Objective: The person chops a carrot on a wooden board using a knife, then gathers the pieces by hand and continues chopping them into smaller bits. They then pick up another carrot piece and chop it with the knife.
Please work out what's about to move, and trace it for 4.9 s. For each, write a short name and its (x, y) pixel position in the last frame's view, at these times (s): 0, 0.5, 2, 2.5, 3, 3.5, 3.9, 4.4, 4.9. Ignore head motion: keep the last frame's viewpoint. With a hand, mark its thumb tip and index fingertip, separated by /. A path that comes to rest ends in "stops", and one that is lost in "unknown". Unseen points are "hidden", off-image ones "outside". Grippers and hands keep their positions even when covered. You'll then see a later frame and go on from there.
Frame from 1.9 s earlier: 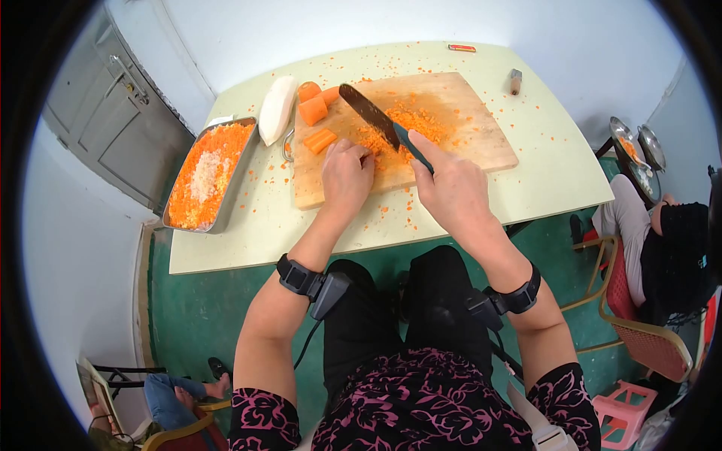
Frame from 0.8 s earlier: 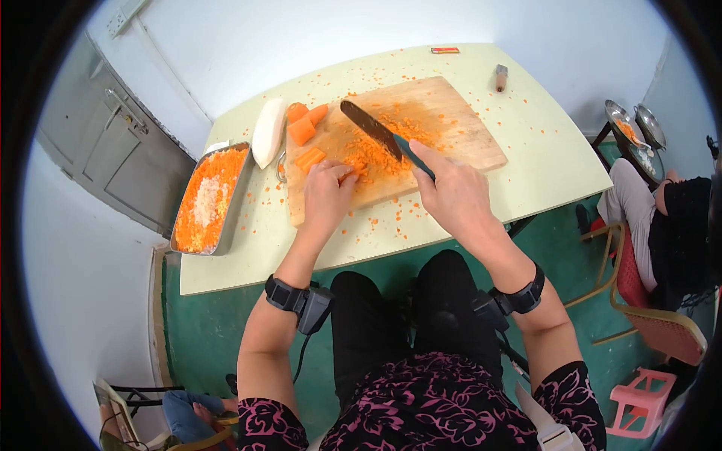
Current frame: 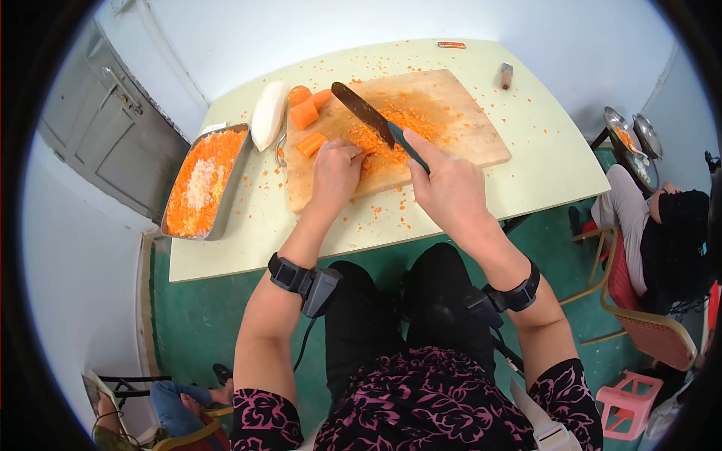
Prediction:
black kitchen knife with teal handle: (378, 122) (371, 122) (361, 132) (365, 137) (361, 139) (359, 126) (364, 137) (361, 138) (355, 133)
right hand: (414, 166)/(411, 135) (410, 169)/(407, 137) (398, 175)/(394, 142) (404, 179)/(409, 149) (397, 176)/(394, 147) (395, 173)/(392, 142) (397, 172)/(394, 143) (393, 174)/(389, 146) (390, 177)/(387, 148)

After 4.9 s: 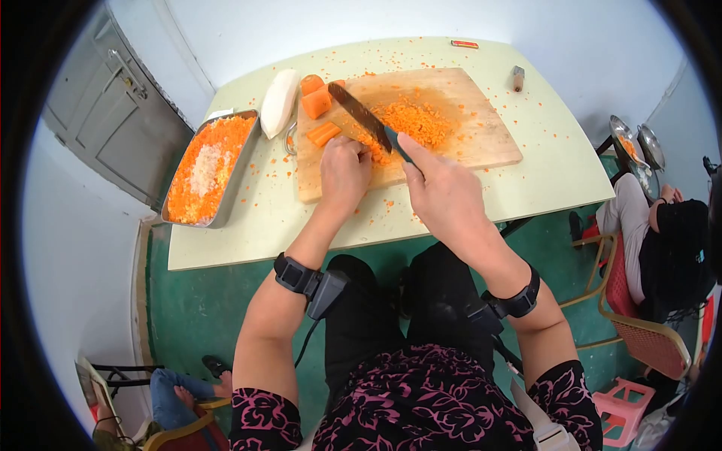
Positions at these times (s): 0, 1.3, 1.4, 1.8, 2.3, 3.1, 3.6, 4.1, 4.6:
black kitchen knife with teal handle: (373, 124) (386, 122) (382, 117) (378, 128) (377, 128) (379, 129) (375, 130) (385, 121) (395, 129)
right hand: (408, 171)/(405, 141) (417, 159)/(416, 132) (414, 159)/(411, 134) (410, 161)/(407, 135) (407, 165)/(404, 138) (413, 167)/(411, 138) (407, 170)/(406, 141) (420, 161)/(422, 134) (428, 166)/(432, 139)

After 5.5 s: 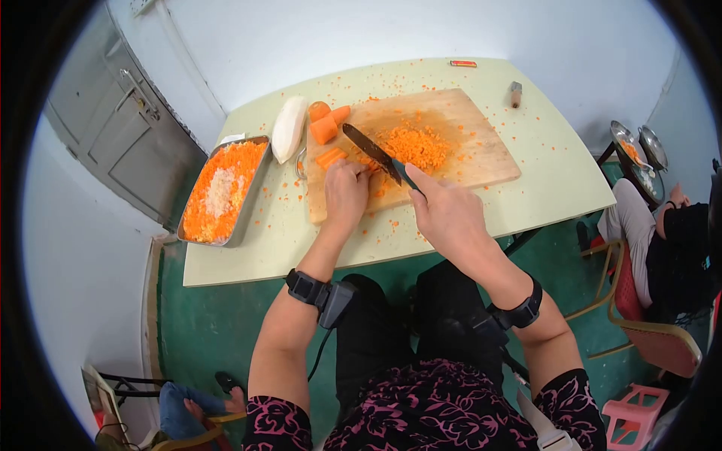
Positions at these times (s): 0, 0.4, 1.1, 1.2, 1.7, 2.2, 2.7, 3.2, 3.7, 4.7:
black kitchen knife with teal handle: (384, 158) (382, 150) (379, 156) (380, 159) (379, 162) (389, 153) (419, 143) (398, 150) (380, 161) (375, 159)
left hand: (366, 173)/(363, 170) (366, 172)/(362, 170) (365, 170)/(361, 166) (365, 169)/(360, 165) (364, 173)/(362, 171) (363, 166)/(361, 163) (357, 157)/(356, 154) (365, 173)/(361, 164) (361, 170)/(359, 168) (360, 170)/(359, 167)
right hand: (416, 194)/(414, 168) (414, 193)/(411, 167) (410, 191)/(407, 167) (410, 192)/(409, 167) (411, 196)/(409, 171) (421, 182)/(423, 158) (453, 173)/(448, 168) (431, 190)/(429, 162) (411, 199)/(408, 174) (407, 196)/(403, 173)

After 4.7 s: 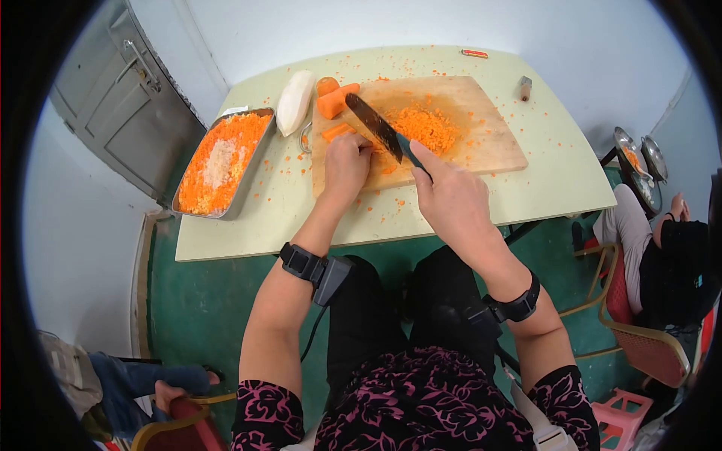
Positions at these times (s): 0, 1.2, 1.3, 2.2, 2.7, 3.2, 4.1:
black kitchen knife with teal handle: (388, 134) (395, 133) (408, 132) (405, 138) (400, 136) (394, 126) (403, 129)
bunch of thin carrot strips: (376, 145) (372, 149) (367, 149) (379, 148) (380, 145) (383, 145) (390, 141)
left hand: (368, 147)/(367, 143) (367, 149)/(367, 149) (352, 138)/(351, 138) (375, 157)/(369, 149) (372, 154)/(376, 147) (374, 151)/(377, 148) (384, 141)/(385, 136)
right hand: (419, 175)/(416, 151) (424, 174)/(426, 147) (438, 172)/(442, 146) (435, 178)/(436, 152) (429, 173)/(429, 149) (424, 168)/(424, 140) (431, 162)/(430, 140)

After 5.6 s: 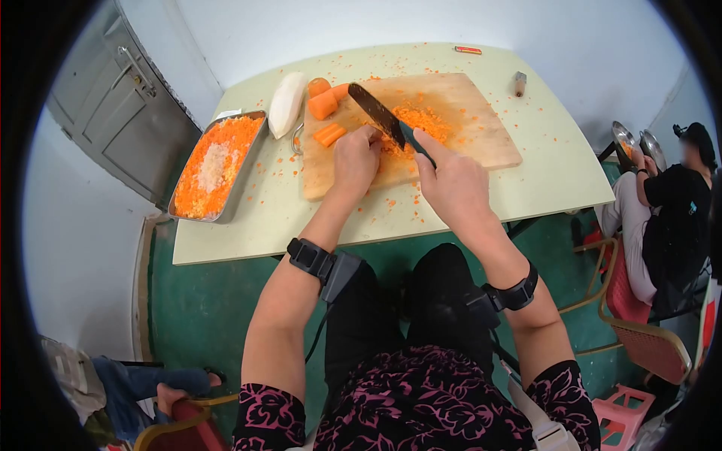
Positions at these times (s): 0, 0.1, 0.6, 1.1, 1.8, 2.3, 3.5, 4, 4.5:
black kitchen knife with teal handle: (391, 123) (388, 121) (403, 116) (388, 123) (400, 115) (388, 135) (387, 144) (374, 157) (423, 122)
stack of carrot slices: (329, 134) (329, 134) (329, 134) (329, 134) (329, 134) (333, 133) (326, 147) (282, 143) (367, 154)
left hand: (377, 141)/(375, 136) (377, 141)/(375, 136) (352, 132)/(350, 124) (361, 151)/(360, 146) (371, 142)/(369, 134) (337, 137)/(330, 127) (327, 155)/(317, 136) (288, 144)/(278, 135) (362, 164)/(369, 149)
right hand: (421, 158)/(420, 136) (418, 159)/(416, 136) (433, 155)/(435, 129) (419, 162)/(418, 135) (433, 153)/(437, 129) (421, 170)/(419, 146) (427, 171)/(425, 150) (415, 178)/(411, 155) (457, 149)/(459, 138)

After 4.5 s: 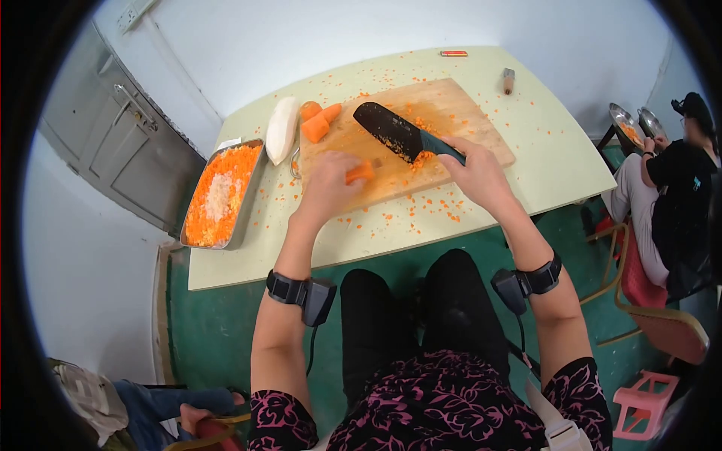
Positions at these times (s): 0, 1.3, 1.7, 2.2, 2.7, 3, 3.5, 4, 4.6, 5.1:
black kitchen knife with teal handle: (408, 135) (380, 154) (379, 158) (363, 147) (371, 157) (366, 153) (365, 153) (354, 152) stops
left hand: (356, 182)/(361, 167) (370, 177)/(370, 165) stops
right hand: (445, 158)/(446, 146) (428, 182)/(424, 169) (421, 180)/(424, 176) (391, 161)/(397, 159) (417, 175)/(421, 171) (401, 171)/(408, 165) (399, 170)/(408, 164) (384, 165)/(391, 159) (396, 171)/(405, 167) (390, 168)/(399, 162)

